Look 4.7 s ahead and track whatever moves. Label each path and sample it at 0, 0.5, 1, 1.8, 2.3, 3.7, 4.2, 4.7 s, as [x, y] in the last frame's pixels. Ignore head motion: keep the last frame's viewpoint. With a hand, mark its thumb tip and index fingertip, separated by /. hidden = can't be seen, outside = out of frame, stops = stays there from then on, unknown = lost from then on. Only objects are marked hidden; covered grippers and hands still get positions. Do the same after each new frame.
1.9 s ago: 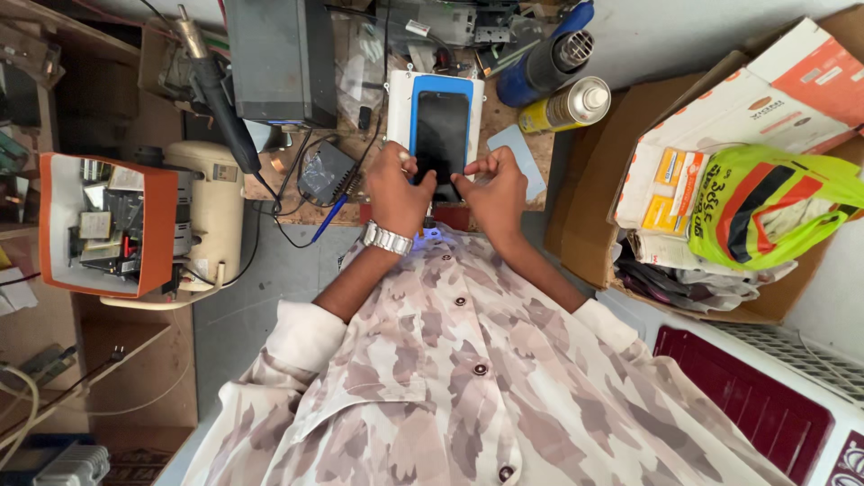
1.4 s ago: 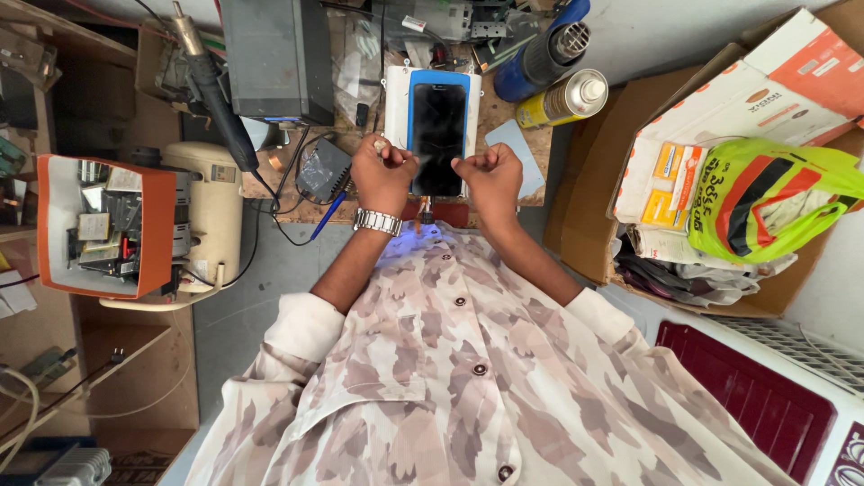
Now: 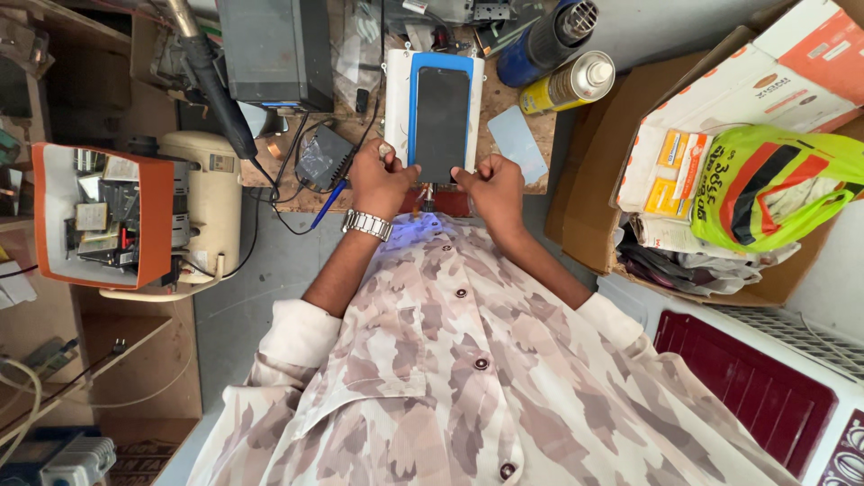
small cutting-wire handle with whitish tip: [385, 151] [382, 152] [386, 148] [386, 149] [386, 150] [375, 200] [390, 249] [400, 168]
left hand: [415, 168]/[391, 165] [408, 160]/[386, 166] [417, 159]/[393, 161] [408, 155]/[393, 158] [421, 167]/[390, 163] [402, 189]/[377, 210] [411, 228]/[387, 252] [418, 156]/[402, 173]
right hand: [456, 169]/[488, 182] [456, 167]/[481, 178] [436, 186]/[452, 153] [439, 182]/[448, 154] [439, 180]/[447, 153] [472, 200]/[492, 197] [463, 190]/[476, 190] [497, 242]/[494, 223]

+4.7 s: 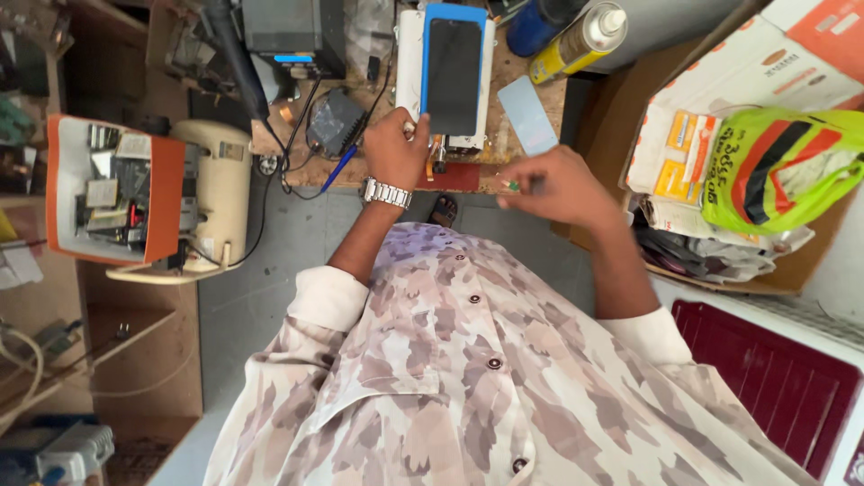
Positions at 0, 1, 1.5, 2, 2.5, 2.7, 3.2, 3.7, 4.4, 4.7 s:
phone display panel with orange flex cable: [454, 77] [522, 67] [478, 70] [474, 64] [455, 64] stops
small cutting-wire handle with whitish tip: [408, 128] [368, 130] [393, 95] [393, 72] [388, 73] [390, 72] [391, 74] [365, 79] [271, 221] [271, 238]
left hand: [426, 115]/[409, 134] [405, 110]/[370, 136] [421, 92]/[398, 101] [427, 77]/[401, 83] [425, 74]/[399, 84] [426, 74]/[404, 82] [426, 80]/[403, 87] [401, 72]/[383, 88] [307, 222]/[281, 235] [292, 223]/[285, 249]
right hand: [506, 204]/[503, 185] [544, 87]/[540, 79] [493, 119]/[495, 112] [486, 116]/[490, 105] [468, 111]/[475, 112] [466, 111]/[479, 102] [467, 108]/[476, 99] [499, 118]/[501, 122] [485, 161]/[495, 164] [480, 158]/[495, 159]

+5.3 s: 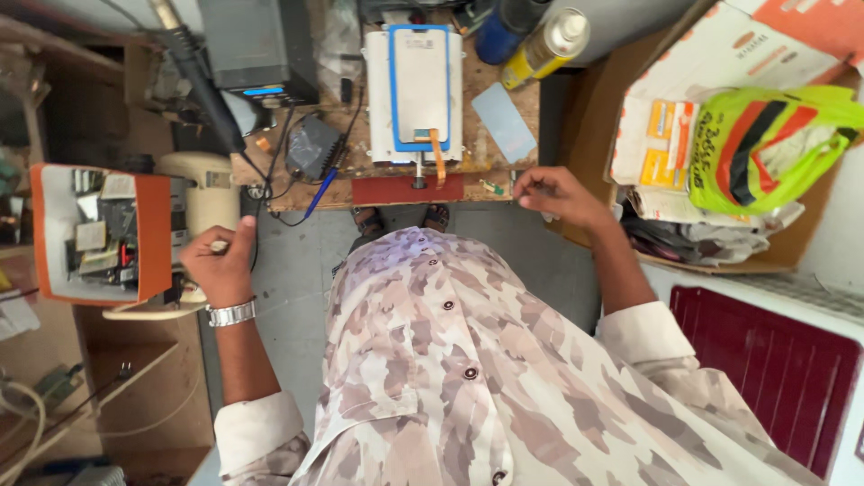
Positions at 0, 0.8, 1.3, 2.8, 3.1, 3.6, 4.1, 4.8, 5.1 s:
clear round wire spool: hidden [562, 169] [501, 153] [504, 139] [505, 134] [500, 108] [469, 93] [454, 84] [458, 101]
small cutting-wire handle with whitish tip: [217, 246] [93, 261] [40, 223] outside outside outside outside outside outside
left hand: [245, 218]/[239, 247] [137, 206]/[139, 256] [81, 172]/[93, 228] outside outside outside outside outside outside
right hand: [519, 207]/[518, 195] [557, 162]/[578, 153] [500, 156]/[501, 128] [501, 145]/[510, 120] [508, 131]/[537, 118] [514, 106]/[513, 85] [490, 88]/[488, 63] [473, 78]/[467, 58] [473, 81]/[486, 62]

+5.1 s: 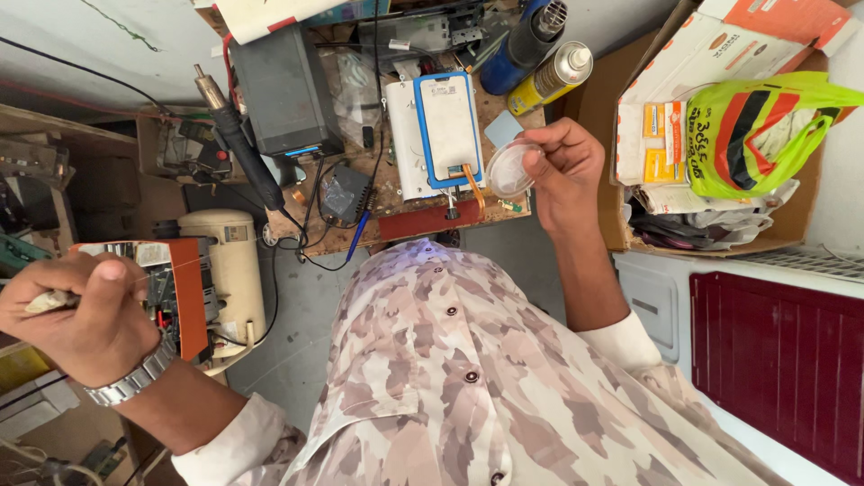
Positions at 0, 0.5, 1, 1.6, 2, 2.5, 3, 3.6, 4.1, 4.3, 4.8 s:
clear round wire spool: [512, 169] [516, 165] [525, 162] [556, 145] [531, 133] [507, 127] [494, 133] [483, 112] hidden hidden hidden
small cutting-wire handle with whitish tip: [51, 301] [102, 264] [171, 240] [299, 180] [291, 161] [285, 137] [267, 130] [339, 111] [366, 92] [361, 93] [359, 95]
left hand: [112, 257]/[108, 298] [163, 227]/[150, 271] [236, 220]/[208, 253] [345, 176]/[317, 195] [337, 155]/[312, 176] [329, 131]/[300, 149] [302, 115]/[286, 138] [378, 109]/[350, 119] [395, 96]/[363, 95] [392, 93]/[359, 97] [391, 91]/[357, 99]
right hand: [526, 152]/[532, 132] [535, 157]/[518, 133] [518, 150]/[533, 133] [580, 126]/[565, 129] [544, 121]/[558, 112] [491, 138]/[495, 116] [467, 138]/[475, 124] [475, 93]/[473, 85] [440, 74]/[444, 78] stops

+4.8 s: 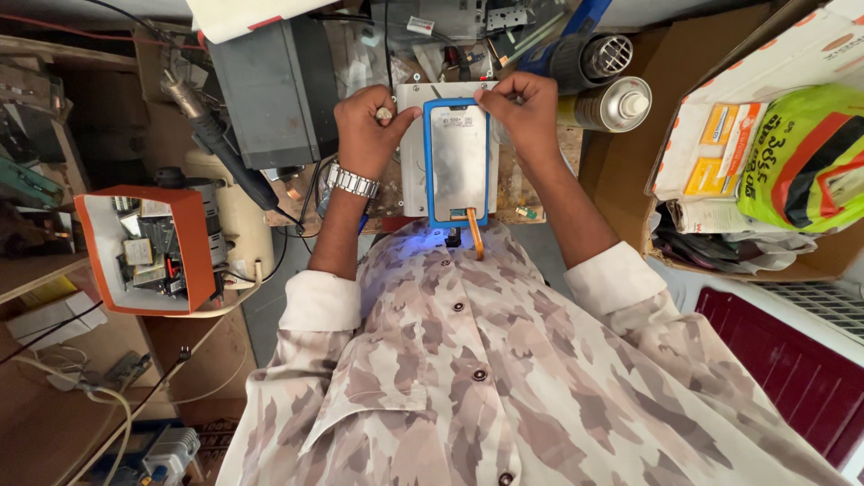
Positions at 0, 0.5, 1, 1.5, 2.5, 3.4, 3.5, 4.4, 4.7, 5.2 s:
small cutting-wire handle with whitish tip: [383, 115] [383, 118] [388, 121] [389, 128] [385, 135] [373, 103] [372, 100] [381, 109] stops
left hand: [419, 111]/[381, 121] [416, 111]/[380, 121] [424, 116]/[385, 120] [422, 120]/[388, 129] [414, 129]/[385, 145] [409, 95]/[382, 116] [409, 94]/[384, 114] [422, 113]/[386, 122] stops
right hand: [478, 95]/[486, 103] [479, 95]/[486, 105] [480, 93]/[488, 104] [484, 102]/[494, 114] [479, 91]/[493, 97] [495, 127]/[502, 146] [495, 133]/[502, 151] [503, 102]/[514, 117] [501, 116]/[511, 129] [501, 106]/[510, 120]

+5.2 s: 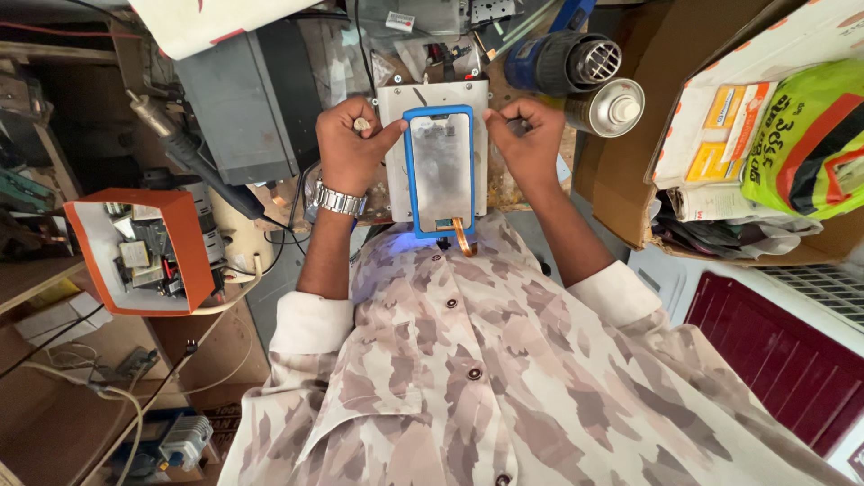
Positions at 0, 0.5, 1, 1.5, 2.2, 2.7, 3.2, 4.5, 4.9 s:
small cutting-wire handle with whitish tip: [362, 126] [361, 127] [363, 128] [352, 127] [341, 137] [326, 147] [307, 132] [361, 125] [355, 141]
left hand: [403, 122]/[365, 137] [403, 124]/[366, 139] [404, 125]/[367, 140] [393, 116]/[363, 140] [380, 121]/[354, 148] [365, 127]/[340, 158] [321, 105]/[333, 135] [375, 111]/[370, 133] [365, 125]/[360, 145]
right hand: [488, 112]/[498, 126] [489, 115]/[500, 131] [482, 138]/[492, 151] [481, 149]/[487, 164] [483, 143]/[488, 160] [485, 126]/[486, 131] [470, 147]/[478, 160] [493, 188]/[498, 203] [495, 165]/[499, 179]

